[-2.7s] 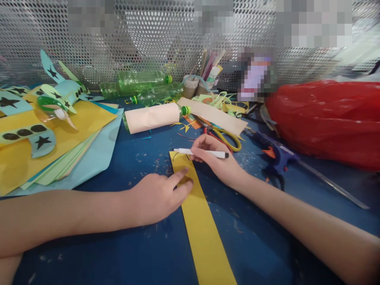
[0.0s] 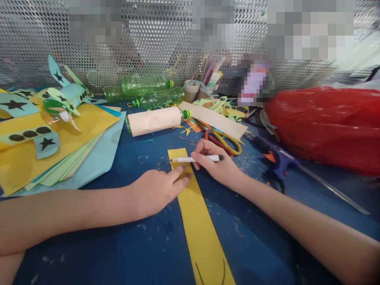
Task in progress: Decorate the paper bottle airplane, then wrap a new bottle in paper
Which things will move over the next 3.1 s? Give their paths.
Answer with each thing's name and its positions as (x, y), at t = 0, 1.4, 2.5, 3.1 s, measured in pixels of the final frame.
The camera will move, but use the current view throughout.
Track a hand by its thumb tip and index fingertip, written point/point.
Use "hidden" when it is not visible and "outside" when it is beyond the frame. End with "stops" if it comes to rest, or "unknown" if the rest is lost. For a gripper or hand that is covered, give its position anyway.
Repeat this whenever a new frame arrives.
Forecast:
white marker pen: (197, 159) (211, 154) (201, 144) (193, 149)
black marker cap: hidden hidden (156, 142) (165, 149)
left hand: (172, 186)/(186, 177) (171, 187)/(187, 177) (160, 144)/(164, 134) (165, 151)/(173, 138)
right hand: (186, 154)/(200, 158) (206, 149)/(214, 154) (201, 140)/(206, 146) (193, 147)/(193, 148)

